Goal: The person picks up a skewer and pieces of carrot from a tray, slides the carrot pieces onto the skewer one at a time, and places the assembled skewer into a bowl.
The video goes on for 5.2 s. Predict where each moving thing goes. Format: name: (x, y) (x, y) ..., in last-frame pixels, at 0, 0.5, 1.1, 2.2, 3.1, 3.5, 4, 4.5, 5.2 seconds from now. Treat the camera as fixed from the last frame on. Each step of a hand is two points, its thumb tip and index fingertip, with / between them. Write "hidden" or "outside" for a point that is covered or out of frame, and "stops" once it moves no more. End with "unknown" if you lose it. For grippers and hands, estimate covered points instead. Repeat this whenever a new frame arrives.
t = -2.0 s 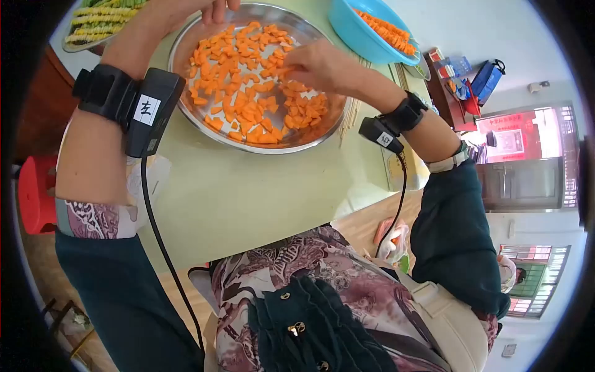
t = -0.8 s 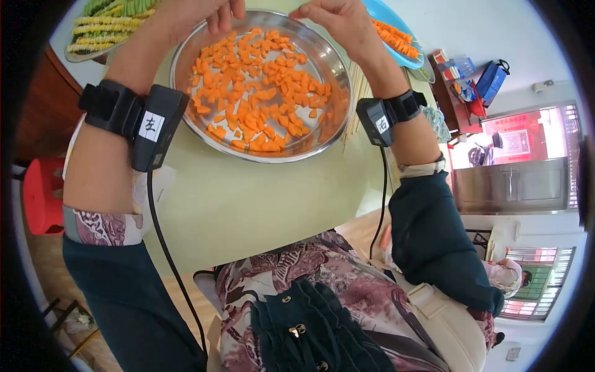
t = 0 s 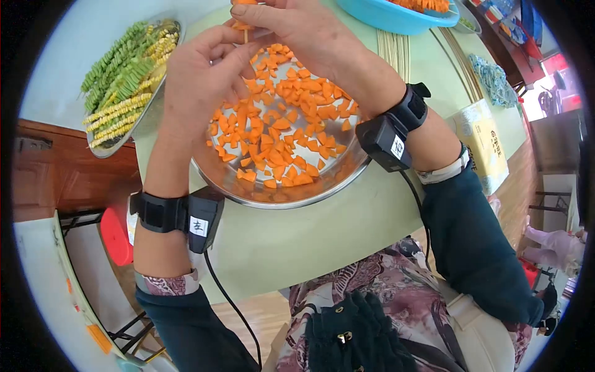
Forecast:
bamboo skewer with carrot pieces: (244, 13) (283, 6) (360, 6) outside (286, 6) (275, 2) (246, 13) outside hidden
small carrot piece: hidden hidden (276, 122) (185, 27) (179, 27) (182, 25) (207, 23) outside hidden
left hand: (252, 47)/(253, 48) (241, 101)/(241, 99) (270, 125)/(274, 114) (182, 31)/(184, 25) (178, 32)/(180, 24) (180, 31)/(181, 22) (204, 29)/(207, 21) (215, 24)/(217, 0) (262, 110)/(274, 85)
right hand: (230, 9)/(227, 22) (329, 5)/outside (429, 5)/outside outside (328, 19)/outside (309, 16)/(307, 0) (277, 23)/(282, 13) outside unknown

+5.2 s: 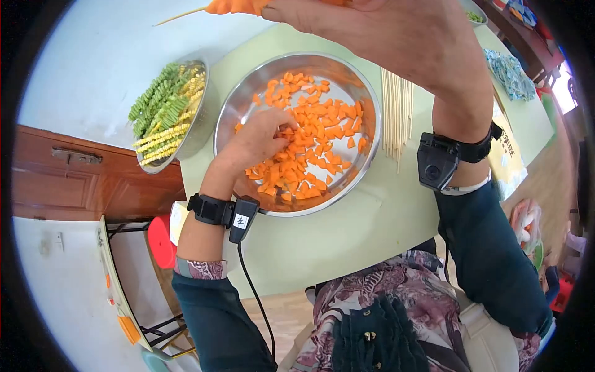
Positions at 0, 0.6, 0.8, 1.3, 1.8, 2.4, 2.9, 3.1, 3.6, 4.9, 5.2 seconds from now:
bamboo skewer with carrot pieces: (256, 6) (176, 29) (190, 26) (211, 30) (221, 28) (228, 32) (218, 42) (222, 45) (243, 36) (263, 66) (261, 66)
small carrot piece: (211, 8) hidden hidden hidden (209, 29) (206, 35) (197, 46) (200, 49) (195, 50) hidden hidden
left hand: (284, 141)/(291, 120) (278, 115)/(284, 103) (304, 147)/(326, 121) (268, 124)/(271, 113) (296, 134)/(316, 113) (294, 135)/(306, 125) (290, 134)/(298, 127) (292, 136)/(298, 129) (289, 125)/(288, 122) (192, 79)/(193, 72) (194, 79)/(194, 72)
right hand: outside outside outside (279, 7)/(308, 4) (276, 8)/(313, 8) (278, 5)/(328, 7) (245, 20)/(306, 19) (250, 26)/(307, 24) (246, 36)/(293, 31) (279, 72)/(269, 53) (279, 72)/(268, 53)

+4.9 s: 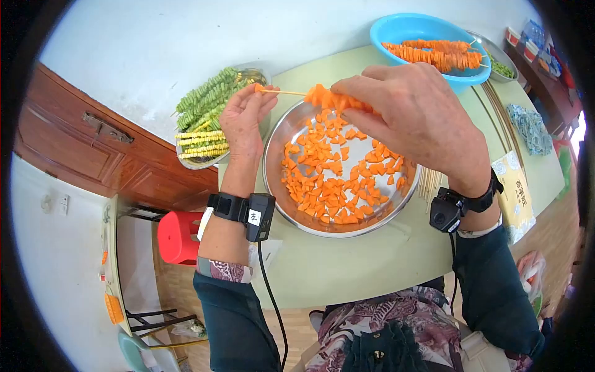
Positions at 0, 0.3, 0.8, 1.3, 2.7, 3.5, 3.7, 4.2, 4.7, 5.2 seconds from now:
bamboo skewer with carrot pieces: (344, 100) (343, 100) (342, 102) (341, 104) (338, 108) (340, 109) (337, 110) (331, 110) (326, 111) (316, 115)
right hand: (357, 109)/(351, 91) (357, 110)/(351, 91) (356, 111)/(350, 93) (358, 113)/(351, 96) (357, 119)/(352, 100) (358, 119)/(353, 102) (356, 121)/(351, 102) (353, 122)/(350, 106) (349, 123)/(345, 107) (342, 130)/(337, 111)

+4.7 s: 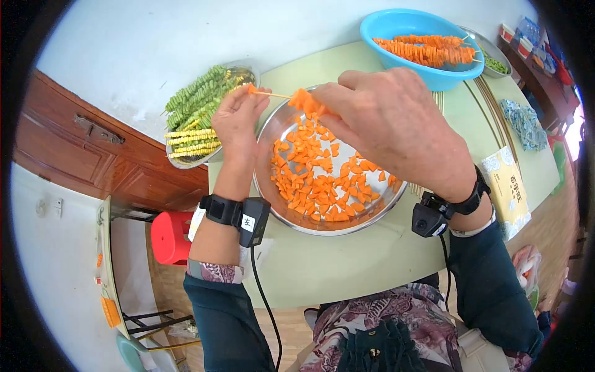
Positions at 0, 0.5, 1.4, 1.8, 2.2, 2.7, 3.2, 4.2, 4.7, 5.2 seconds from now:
bamboo skewer with carrot pieces: (313, 104) (303, 109) (308, 110) (305, 106) (319, 100) (349, 67) (342, 60) (318, 38) (362, 46) (359, 69)
small carrot piece: (252, 89) (249, 88) (254, 92) (278, 96) (282, 94) (311, 67) hidden hidden hidden hidden
small carrot piece: hidden hidden hidden hidden hidden hidden hidden hidden (385, 148) (301, 118)
left hand: (254, 94)/(252, 86) (247, 93)/(244, 87) (253, 97)/(250, 91) (275, 100)/(274, 94) (278, 100)/(279, 92) (289, 105)/(289, 95) (335, 146)/(340, 136) (351, 146)/(353, 140) (380, 147)/(383, 139) (300, 113)/(303, 105)
right hand: (338, 116)/(334, 99) (331, 123)/(324, 104) (332, 122)/(333, 111) (326, 115)/(331, 107) (328, 105)/(335, 95) (344, 74)/(359, 74) (412, 32)/(409, 26) (410, 44)/(408, 36) (416, 49)/(414, 39) unknown

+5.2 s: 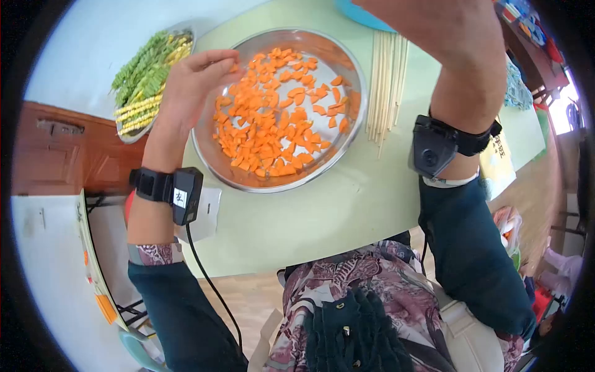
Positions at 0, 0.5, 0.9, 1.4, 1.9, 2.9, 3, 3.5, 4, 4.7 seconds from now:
bamboo skewer with carrot pieces: outside (262, 14) (263, 28) (251, 41) (244, 45) (222, 69) (223, 68) (227, 53) (224, 55) (227, 60)
small carrot piece: (234, 67) (209, 61) (197, 59) (195, 58) (190, 58) (189, 61) (189, 61) (185, 57) (181, 54) (187, 58)
left hand: (231, 62)/(237, 53) (201, 63)/(201, 51) (192, 63)/(192, 52) (193, 63)/(191, 52) (191, 63)/(188, 55) (190, 66)/(187, 58) (191, 66)/(187, 59) (184, 63)/(182, 56) (180, 61)/(177, 56) (183, 63)/(182, 59)

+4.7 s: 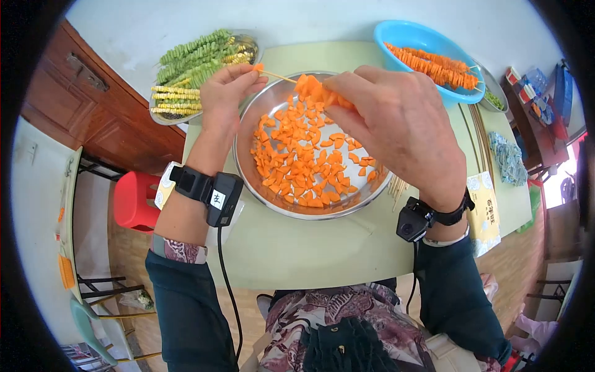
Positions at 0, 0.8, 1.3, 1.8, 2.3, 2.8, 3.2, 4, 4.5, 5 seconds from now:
bamboo skewer with carrot pieces: (325, 95) (320, 92) (355, 69) (406, 63) (423, 76) (413, 76) (416, 77) (382, 68) stops
small carrot piece: (258, 68) (293, 85) (321, 63) hidden hidden hidden hidden hidden hidden hidden
left hand: (254, 71)/(253, 67) (287, 87)/(286, 83) (287, 94)/(287, 86) (286, 187)/(290, 178) (301, 134)/(315, 118) (287, 139)/(298, 132) (289, 108)/(295, 95) (294, 137)/(308, 125) (287, 120)/(288, 112) (286, 111)/(289, 101)
right hand: (344, 107)/(341, 89) (331, 104)/(329, 87) (356, 77)/(366, 71) (401, 60)/(407, 43) (393, 65)/(396, 48) (386, 66)/(389, 52) (385, 69)/(392, 53) (379, 73)/(387, 58) (384, 72)/(386, 58) (380, 74)/(384, 63)

